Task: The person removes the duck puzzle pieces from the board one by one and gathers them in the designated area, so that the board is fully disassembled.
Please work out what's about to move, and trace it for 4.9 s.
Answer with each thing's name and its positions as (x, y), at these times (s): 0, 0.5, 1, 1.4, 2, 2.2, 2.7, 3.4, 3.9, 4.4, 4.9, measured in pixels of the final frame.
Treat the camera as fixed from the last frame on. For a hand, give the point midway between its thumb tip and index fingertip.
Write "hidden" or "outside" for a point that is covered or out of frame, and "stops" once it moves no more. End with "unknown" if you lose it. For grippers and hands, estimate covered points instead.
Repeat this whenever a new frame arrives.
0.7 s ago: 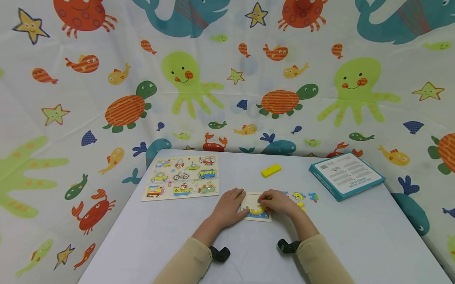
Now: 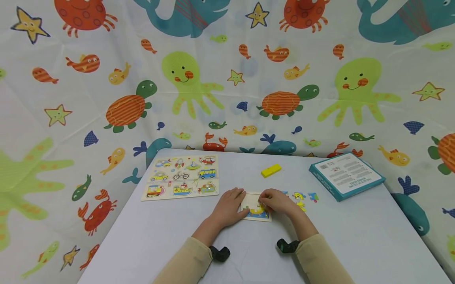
yellow and pink duck puzzle piece: (263, 206) (263, 205) (262, 205) (263, 206) (287, 203) (299, 203) (316, 206) (318, 209) stops
right hand: (256, 202) (256, 203) (257, 204) (257, 203) (282, 197) (293, 197) (311, 202) (314, 206) (307, 199) (276, 197) (252, 202)

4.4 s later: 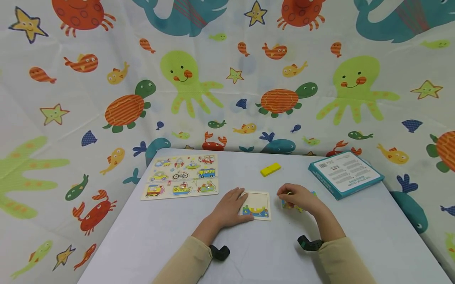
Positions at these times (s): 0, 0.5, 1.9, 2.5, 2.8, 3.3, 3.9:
right hand: (275, 196) (251, 201) (244, 206) (244, 207) (244, 205) stops

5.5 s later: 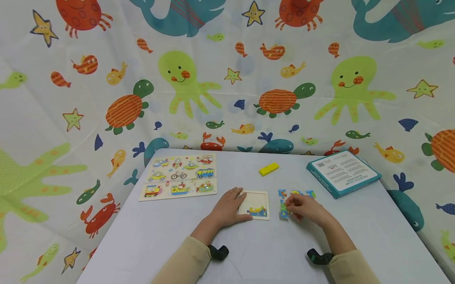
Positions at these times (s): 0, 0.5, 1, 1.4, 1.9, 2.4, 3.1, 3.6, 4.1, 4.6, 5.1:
right hand: (283, 208) (284, 212) (285, 212) (284, 212) (274, 206) (255, 203) (248, 207) stops

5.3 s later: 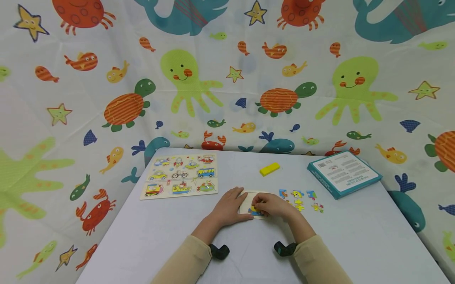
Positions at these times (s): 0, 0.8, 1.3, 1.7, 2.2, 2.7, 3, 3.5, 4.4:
yellow and blue edge puzzle piece: (254, 211) (255, 210) (255, 210) (254, 209) (255, 208) (260, 205) (271, 204) (292, 205) (305, 218)
right hand: (251, 207) (250, 208) (249, 209) (248, 209) (248, 208) (255, 202) (266, 201) (288, 202) (301, 215)

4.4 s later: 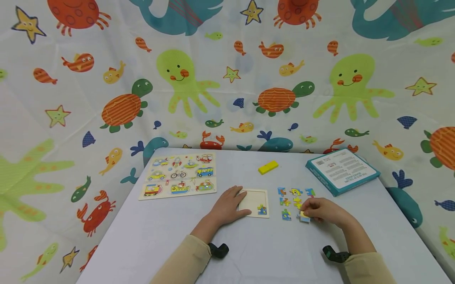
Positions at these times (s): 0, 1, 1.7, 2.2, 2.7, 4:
right hand: (300, 213) (299, 211) (280, 202) (263, 201) (257, 205) (256, 211)

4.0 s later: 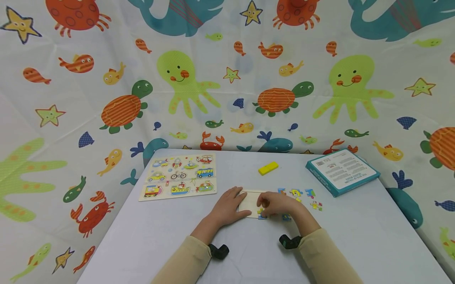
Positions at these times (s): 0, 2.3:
blue and yellow corner puzzle piece: (262, 212) (315, 211)
right hand: (256, 212) (311, 206)

